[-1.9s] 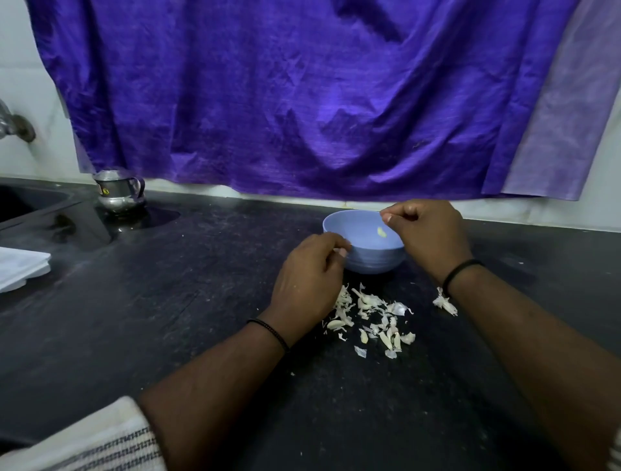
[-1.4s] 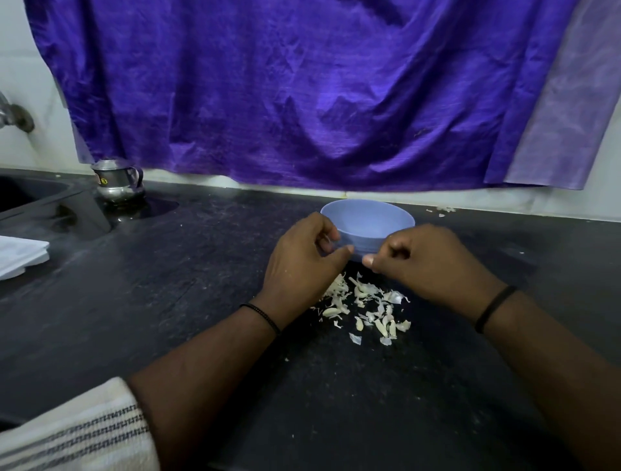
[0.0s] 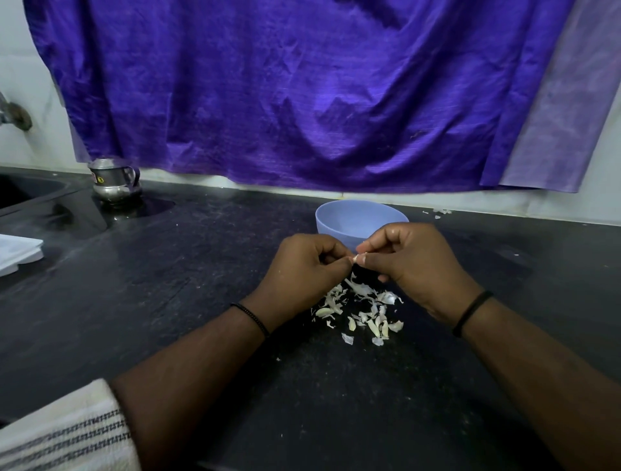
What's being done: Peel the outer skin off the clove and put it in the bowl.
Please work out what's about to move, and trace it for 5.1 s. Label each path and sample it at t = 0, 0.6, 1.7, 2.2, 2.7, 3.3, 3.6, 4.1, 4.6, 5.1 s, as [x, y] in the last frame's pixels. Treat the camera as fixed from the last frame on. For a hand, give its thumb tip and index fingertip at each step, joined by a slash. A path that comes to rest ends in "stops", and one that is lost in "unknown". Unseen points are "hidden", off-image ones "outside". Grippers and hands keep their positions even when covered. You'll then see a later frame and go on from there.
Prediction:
small garlic clove: [354, 258] [349, 255] [348, 240] [360, 232] [354, 232] [349, 234] [349, 239] [349, 234] [351, 237] [365, 221]
left hand: [350, 258]/[351, 265] [342, 254]/[337, 277] [343, 239]/[339, 263] [349, 239]/[349, 239] [345, 235]/[350, 236] [338, 237]/[346, 243] [335, 245]/[343, 250] [341, 238]/[344, 246] [337, 239]/[341, 246] [340, 230]/[339, 245]
right hand: [356, 260]/[360, 253] [351, 251]/[352, 254] [348, 233]/[355, 260] [367, 223]/[360, 250] [361, 226]/[350, 247] [353, 231]/[349, 254] [352, 235]/[350, 257] [357, 231]/[346, 249] [352, 241]/[352, 236] [365, 224]/[366, 215]

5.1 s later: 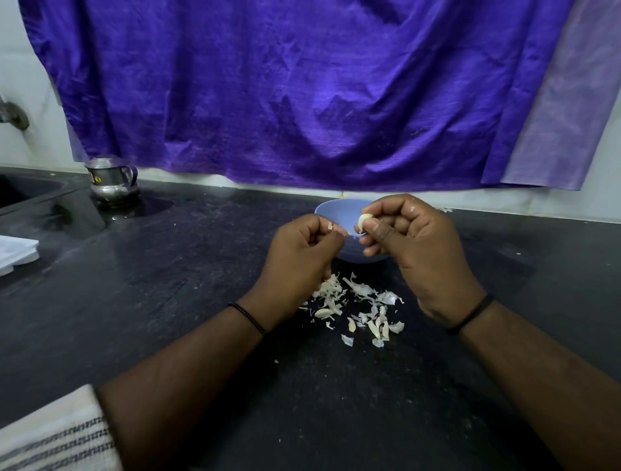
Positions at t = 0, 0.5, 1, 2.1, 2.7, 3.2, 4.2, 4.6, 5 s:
small garlic clove: [365, 220] [356, 227] [352, 234] [355, 233] [352, 236] [345, 229] [350, 245] [353, 239] [358, 237]
left hand: [339, 229]/[339, 244] [348, 232]/[355, 232] [345, 240]/[353, 238] [347, 237]/[352, 243] [348, 237]/[353, 250] [341, 233]/[345, 248] [346, 248]/[349, 253] [343, 241]/[350, 249] [341, 227]/[340, 252]
right hand: [364, 223]/[366, 213] [358, 230]/[358, 220] [354, 235]/[353, 235] [358, 230]/[357, 236] [362, 236]/[359, 239] [350, 241]/[356, 239] [353, 246]/[356, 248] [358, 240]/[357, 246] [368, 239]/[368, 237]

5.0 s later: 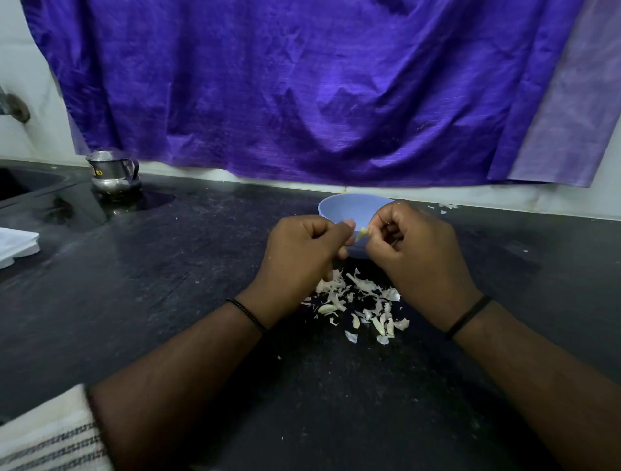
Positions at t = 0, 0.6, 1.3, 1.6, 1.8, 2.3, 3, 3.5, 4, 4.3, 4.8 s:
small garlic clove: [363, 232] [358, 234] [358, 229] [352, 221] [352, 223] [356, 232] [356, 237] stops
left hand: [346, 222]/[344, 248] [349, 237]/[355, 245] [346, 234]/[353, 242] [340, 222]/[345, 233] [343, 223]/[349, 228] [351, 233]/[356, 234] [348, 239]/[355, 240] [349, 231]/[353, 237] [354, 236]/[355, 242] [350, 234]/[354, 245] [351, 237]/[357, 236]
right hand: [373, 234]/[374, 232] [365, 236]/[366, 240] [372, 231]/[367, 234] [367, 229]/[367, 241] [354, 236]/[359, 239] [360, 234]/[358, 235] [357, 240]/[356, 245] [365, 235]/[367, 244] [359, 238]/[365, 245] stops

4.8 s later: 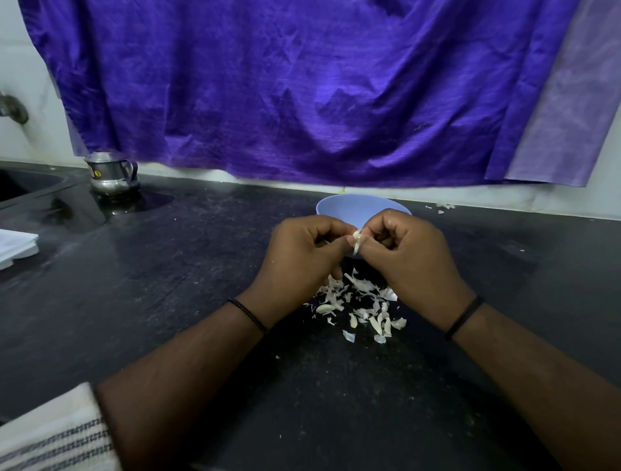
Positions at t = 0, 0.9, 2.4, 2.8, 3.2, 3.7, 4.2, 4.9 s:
small garlic clove: [357, 236] [353, 241] [357, 244] [356, 244] [357, 239] [356, 239] [345, 227] [354, 241]
left hand: [349, 238]/[354, 236] [346, 242]/[348, 248] [351, 246]/[352, 253] [352, 253]/[357, 261] [349, 243]/[358, 242] [356, 243]/[354, 240] [342, 236]/[344, 227] [351, 245]/[355, 244]

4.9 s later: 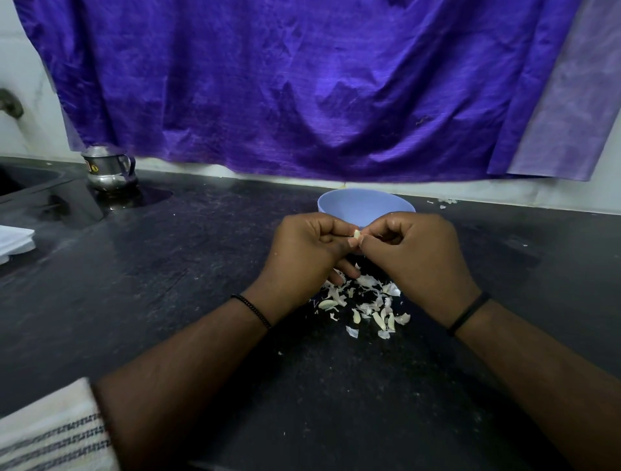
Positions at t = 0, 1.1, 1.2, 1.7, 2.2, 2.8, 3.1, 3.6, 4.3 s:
left hand: [354, 240]/[358, 238] [349, 243]/[362, 243] [351, 241]/[364, 244] [345, 234]/[354, 233] [349, 232]/[354, 228] [347, 227]/[350, 233] stops
right hand: [358, 235]/[359, 240] [355, 243]/[358, 247] [357, 240]/[359, 247] [363, 232]/[359, 239] [365, 228]/[357, 233] [358, 231]/[350, 217] [357, 230]/[355, 224] [357, 230]/[355, 230] [360, 228]/[354, 226]

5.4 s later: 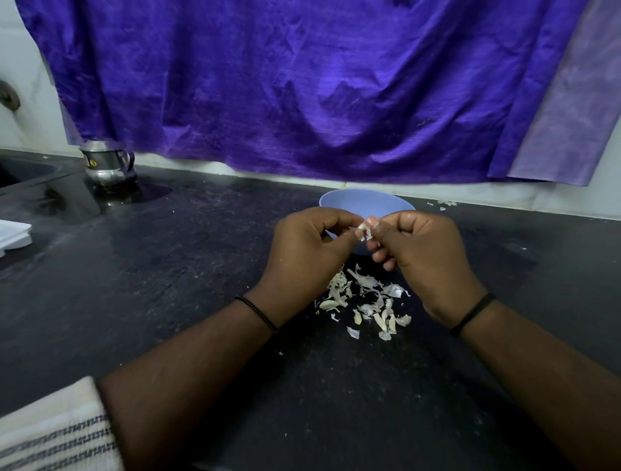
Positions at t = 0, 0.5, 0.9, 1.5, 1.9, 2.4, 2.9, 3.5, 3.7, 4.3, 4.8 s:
small garlic clove: [363, 228] [358, 229] [362, 244] [364, 239] [366, 236] [368, 231] [366, 231] [371, 235] [370, 235] [372, 234] [368, 241]
left hand: [357, 228]/[361, 224] [352, 228]/[360, 233] [358, 243]/[366, 242] [361, 238]/[357, 253] [363, 236]/[358, 254] [364, 229]/[361, 242] [361, 229]/[359, 243] [365, 233]/[363, 241] [367, 231]/[362, 243] [369, 230]/[364, 238] [363, 236]/[360, 242]
right hand: [369, 218]/[366, 234] [363, 228]/[358, 236] [366, 233]/[363, 244] [369, 234]/[366, 245] [372, 233]/[367, 241] [371, 225]/[366, 235] [369, 221]/[363, 237] [374, 222]/[369, 236] [375, 225]/[367, 235] [377, 225]/[369, 229] [372, 230]/[366, 237]

